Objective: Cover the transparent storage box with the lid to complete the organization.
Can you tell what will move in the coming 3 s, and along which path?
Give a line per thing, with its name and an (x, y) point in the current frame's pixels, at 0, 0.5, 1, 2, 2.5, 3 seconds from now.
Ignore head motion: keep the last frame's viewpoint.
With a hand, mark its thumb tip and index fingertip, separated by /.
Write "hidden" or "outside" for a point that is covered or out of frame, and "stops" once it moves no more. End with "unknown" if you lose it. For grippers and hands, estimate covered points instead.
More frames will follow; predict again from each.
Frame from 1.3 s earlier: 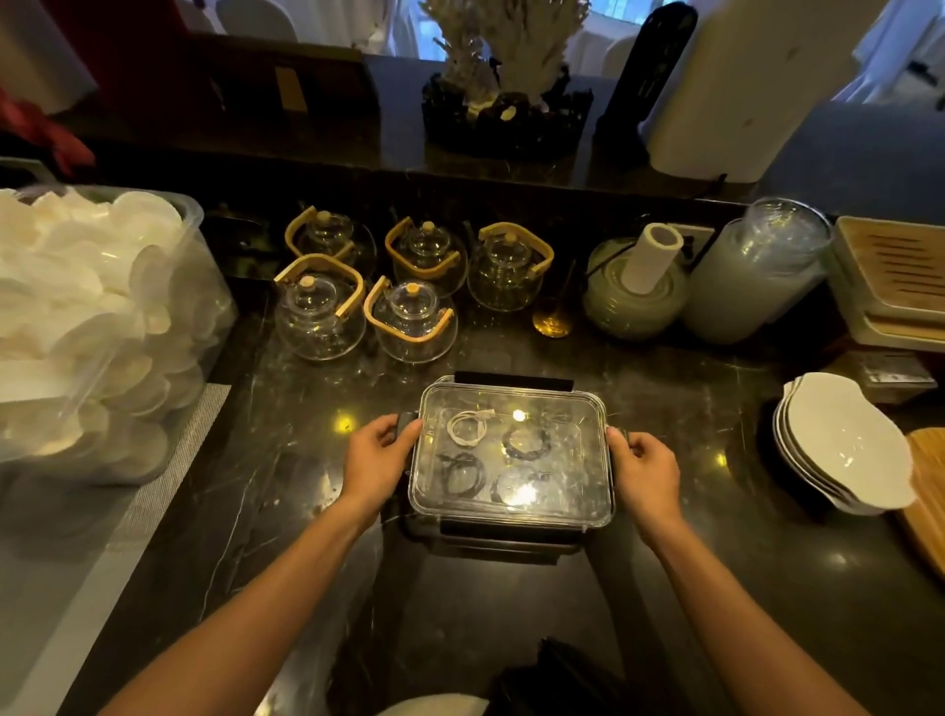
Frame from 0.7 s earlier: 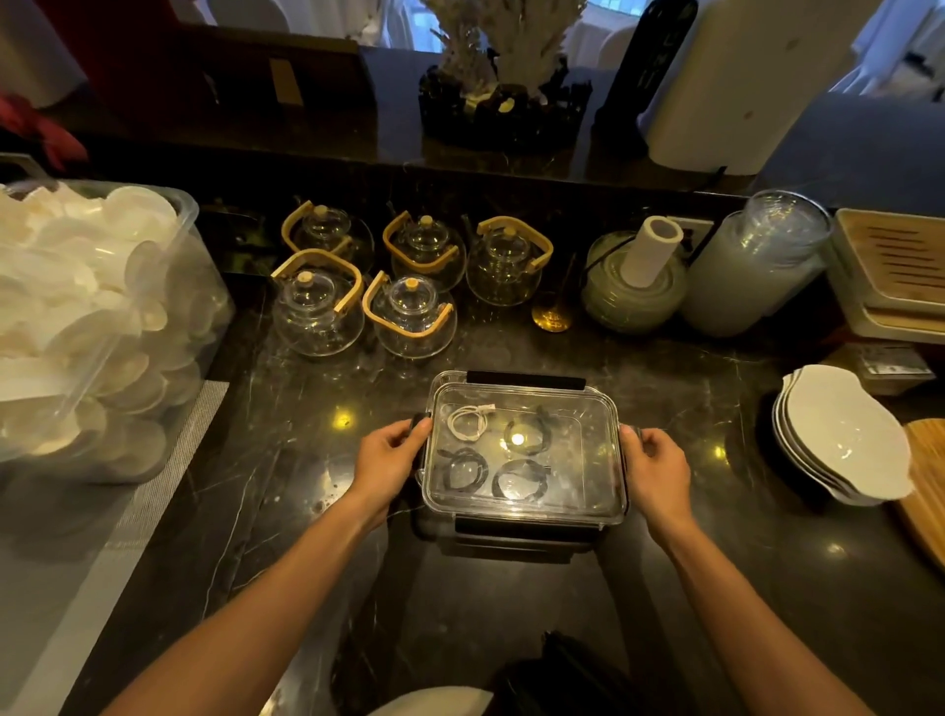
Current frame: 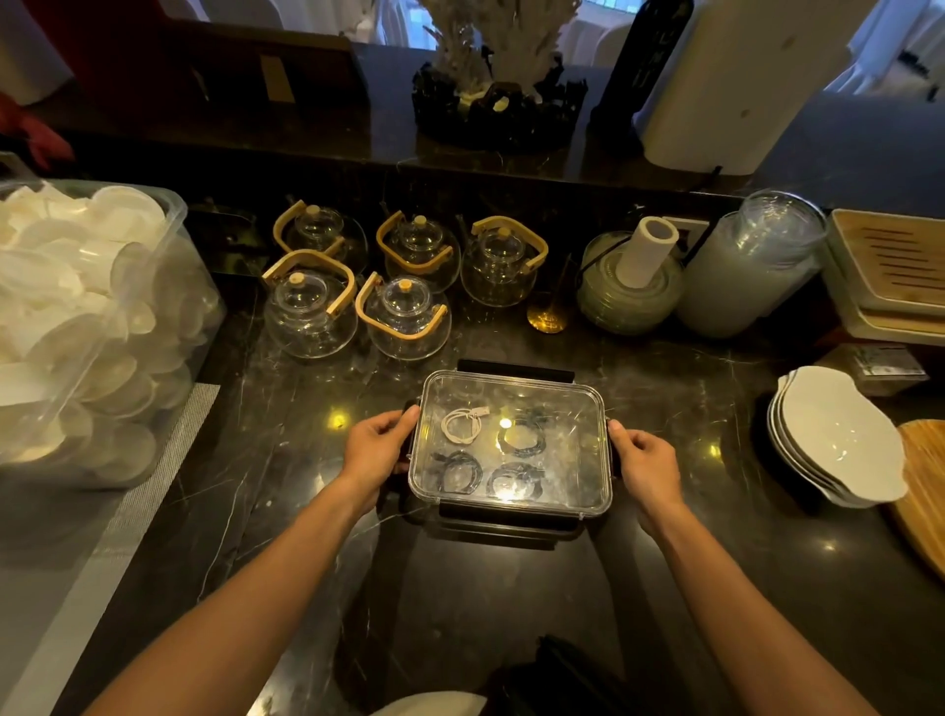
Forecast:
clear lid with black latches: (511, 443) (509, 444) (510, 442) (510, 439) (499, 413) (499, 406)
transparent storage box with cables: (503, 459) (504, 458) (507, 455) (509, 448) (498, 423) (499, 418)
left hand: (417, 412)/(422, 418) (422, 408)/(423, 435) (509, 400)/(508, 361) (442, 404)/(419, 379) (417, 409)/(423, 422) (417, 397)/(427, 399)
right hand: (612, 422)/(602, 451) (609, 424)/(598, 451) (523, 517)/(599, 438) (584, 468)/(606, 443) (585, 421)/(575, 438) (587, 418)/(576, 437)

